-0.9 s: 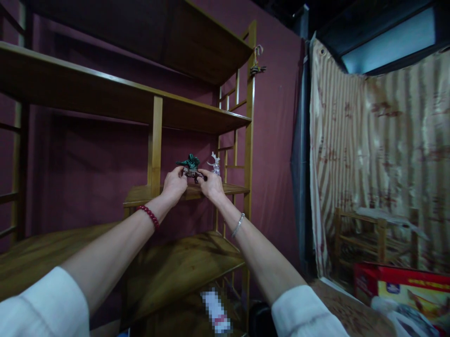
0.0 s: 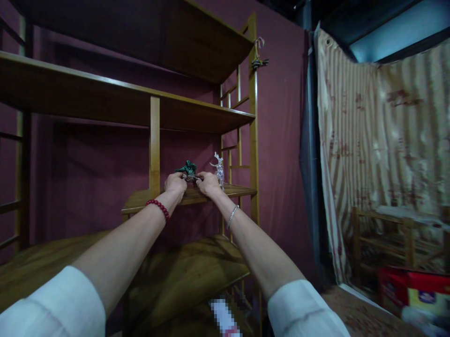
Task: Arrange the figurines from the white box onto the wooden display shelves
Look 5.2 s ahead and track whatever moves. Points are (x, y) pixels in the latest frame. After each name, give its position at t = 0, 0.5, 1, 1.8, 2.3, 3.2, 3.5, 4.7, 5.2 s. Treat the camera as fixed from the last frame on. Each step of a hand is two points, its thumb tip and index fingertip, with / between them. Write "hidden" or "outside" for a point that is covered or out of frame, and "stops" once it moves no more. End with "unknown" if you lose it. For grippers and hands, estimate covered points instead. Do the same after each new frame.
left hand: (185, 182)/(185, 175) (185, 181)/(184, 176) (185, 181)/(183, 177) (183, 183)/(181, 182) (187, 182)/(181, 182) (185, 184)/(182, 180) (187, 184)/(182, 184) (183, 181)/(176, 179) (182, 182)/(177, 178)

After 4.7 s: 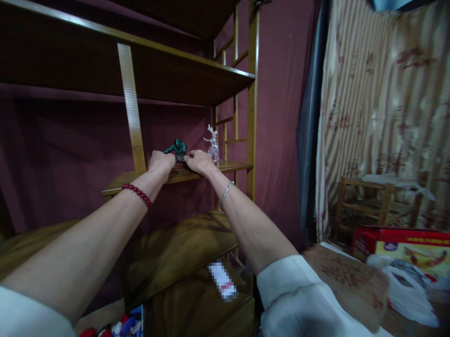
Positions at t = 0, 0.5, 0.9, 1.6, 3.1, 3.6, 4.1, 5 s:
left hand: (174, 157)/(167, 156) (173, 158)/(167, 154) (173, 159)/(167, 155) (171, 160)/(165, 156) (171, 160)/(164, 154) (171, 159)/(162, 154) (172, 167)/(168, 144) (187, 171)/(176, 170)
right hand: (184, 157)/(187, 158) (184, 160)/(184, 153) (184, 162)/(184, 155) stops

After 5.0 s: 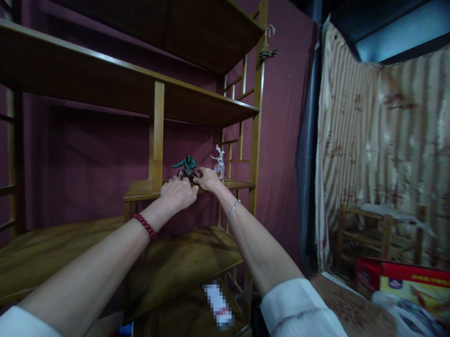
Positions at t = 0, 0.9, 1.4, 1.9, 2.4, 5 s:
left hand: (198, 186)/(186, 184) (199, 183)/(190, 184) (199, 183)/(187, 186) (199, 183)/(186, 187) (199, 183)/(186, 189) outside
right hand: (195, 180)/(196, 173) (197, 180)/(197, 172) (197, 180)/(196, 173) (197, 179)/(195, 173) (196, 180)/(196, 174) outside

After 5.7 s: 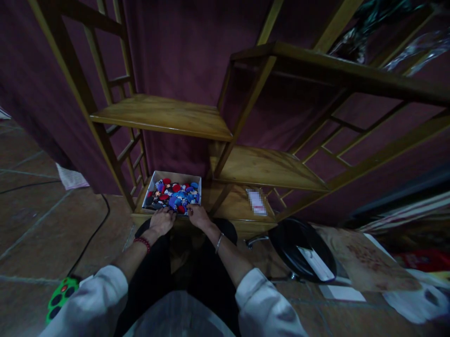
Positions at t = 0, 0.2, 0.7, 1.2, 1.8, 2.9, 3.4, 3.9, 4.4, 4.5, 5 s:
small red and purple doll figurine: hidden hidden (182, 207) (179, 205) (179, 206) (177, 205) (178, 204) (178, 202) (179, 201) (177, 200) (169, 197)
left hand: (175, 214)/(173, 216) (175, 214)/(173, 215) (179, 210)/(178, 203) (174, 208)/(176, 197) (177, 209)/(179, 201) (175, 207)/(177, 202) (177, 206)/(177, 203) (176, 204)/(176, 200) (178, 202)/(178, 196) (177, 202)/(178, 196) (170, 197)/(168, 192)
right hand: (189, 211)/(185, 208) (187, 212)/(184, 210) (185, 208)/(180, 204) (185, 206)/(180, 200) (184, 208)/(179, 201) (183, 207)/(179, 203) (183, 205)/(181, 202) (186, 198)/(181, 195) (184, 200)/(182, 192) (183, 199)/(180, 191) (185, 195)/(182, 189)

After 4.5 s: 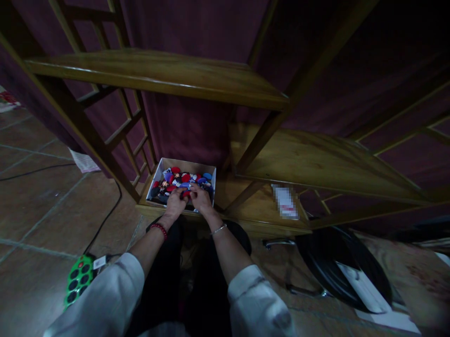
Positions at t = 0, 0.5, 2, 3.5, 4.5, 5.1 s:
small red and purple doll figurine: (186, 194) (177, 190) hidden hidden hidden hidden
left hand: (186, 197)/(187, 190) (178, 190)/(176, 185) (186, 189)/(189, 187) (195, 200)/(195, 193) (193, 195)/(193, 185) (186, 187)/(187, 181)
right hand: (192, 193)/(189, 183) (196, 189)/(192, 182) (195, 189)/(190, 182) (197, 195)/(197, 187) (201, 189)/(197, 183) (198, 191)/(192, 185)

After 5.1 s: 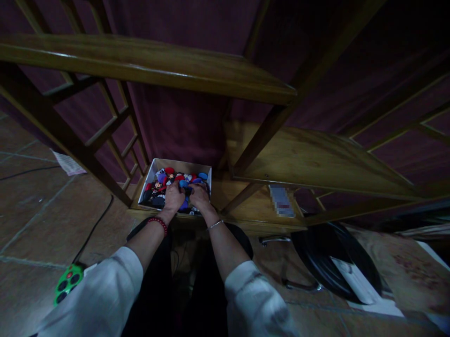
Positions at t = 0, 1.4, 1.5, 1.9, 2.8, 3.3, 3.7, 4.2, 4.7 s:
left hand: (181, 189)/(181, 182) (181, 189)/(178, 178) (181, 189)/(178, 179) (183, 189)/(184, 182) (190, 197)/(194, 184) (181, 189)/(187, 184) (164, 183)/(165, 180) (168, 192)/(175, 189) (172, 191)/(178, 189)

